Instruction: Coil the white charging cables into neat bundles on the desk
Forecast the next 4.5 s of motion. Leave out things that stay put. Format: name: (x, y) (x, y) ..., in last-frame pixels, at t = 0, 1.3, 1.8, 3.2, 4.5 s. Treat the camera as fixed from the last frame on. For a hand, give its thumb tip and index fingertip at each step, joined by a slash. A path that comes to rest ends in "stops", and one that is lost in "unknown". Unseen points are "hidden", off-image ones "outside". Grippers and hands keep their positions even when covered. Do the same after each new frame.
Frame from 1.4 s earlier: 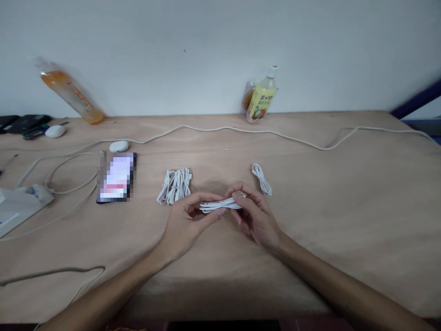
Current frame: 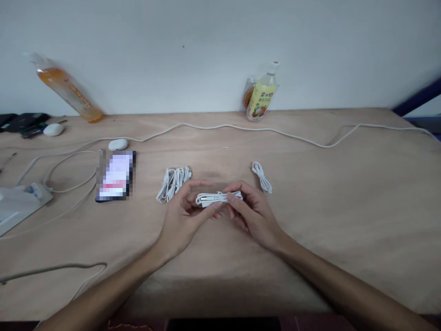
coiled white charging cable: (219, 198) (218, 199) (219, 204) (227, 216) (222, 201)
left hand: (225, 204)/(213, 187) (222, 205)/(220, 194) (223, 206)/(220, 198) (231, 219)/(231, 216) (222, 204)/(220, 196)
right hand: (224, 192)/(222, 197) (223, 195)/(223, 200) (226, 202)/(220, 205) (235, 202)/(234, 221) (233, 200)/(229, 210)

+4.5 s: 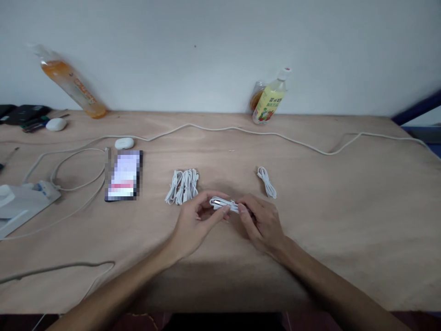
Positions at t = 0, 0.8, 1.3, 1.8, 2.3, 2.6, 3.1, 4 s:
coiled white charging cable: (231, 205) (232, 205) (236, 202) (234, 199) (237, 200) (240, 204) (236, 213) (236, 202)
left hand: (231, 209)/(228, 200) (232, 208)/(227, 198) (229, 201)/(229, 196) (226, 198)/(226, 192) (232, 208)/(226, 205) (243, 229)/(237, 206) (247, 224)/(239, 220) (244, 219)/(243, 219)
right hand: (241, 205)/(236, 214) (240, 206)/(236, 216) (245, 202)/(239, 207) (243, 202)/(239, 199) (244, 193)/(240, 190) (241, 190)/(234, 188) (241, 192)/(230, 201) (243, 189)/(240, 197)

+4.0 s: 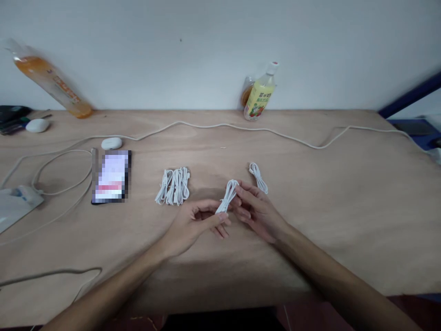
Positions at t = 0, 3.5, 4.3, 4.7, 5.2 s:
right hand: (232, 186)/(231, 195) (241, 182)/(240, 195) (241, 182)/(240, 195) (238, 184)/(237, 193) (233, 187)/(233, 189)

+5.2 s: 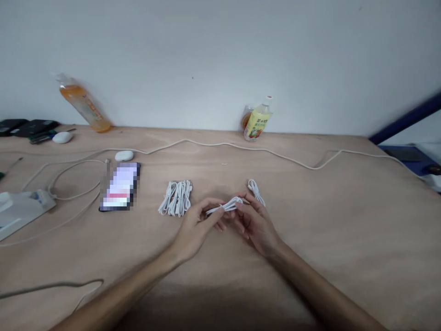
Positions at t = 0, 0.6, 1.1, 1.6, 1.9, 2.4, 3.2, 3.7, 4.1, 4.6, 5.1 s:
coiled white charging cable: (225, 207) (222, 214) (222, 211) (222, 213) (222, 212) (221, 212) (220, 206) (222, 210) (220, 212) (220, 217) (220, 213)
left hand: (229, 210)/(229, 208) (228, 216)/(230, 209) (226, 214)/(228, 206) (226, 217)/(224, 206) (225, 218)/(226, 208) (224, 216)/(223, 206) (213, 198)/(210, 186) (214, 203)/(215, 191) (212, 199)/(212, 187) (218, 202)/(219, 196) (214, 199)/(220, 191)
right hand: (232, 201)/(232, 203) (230, 204)/(228, 207) (233, 202)/(227, 208) (231, 207)/(227, 210) (231, 207)/(228, 210) (230, 207)/(228, 210) (225, 211)/(226, 209) (225, 208)/(219, 217) (220, 217)/(219, 223) (219, 216)/(216, 228) (218, 218)/(223, 225)

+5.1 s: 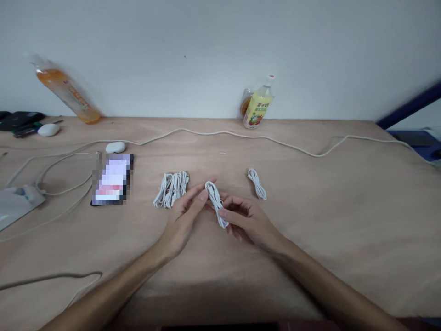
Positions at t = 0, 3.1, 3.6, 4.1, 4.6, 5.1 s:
coiled white charging cable: (217, 204) (221, 197) (222, 196) (224, 194) (224, 194) (249, 175)
right hand: (215, 210)/(221, 217) (219, 204)/(221, 210) (220, 203)/(223, 210) (223, 201)/(223, 207) (218, 204)/(225, 209) (242, 178)/(244, 183)

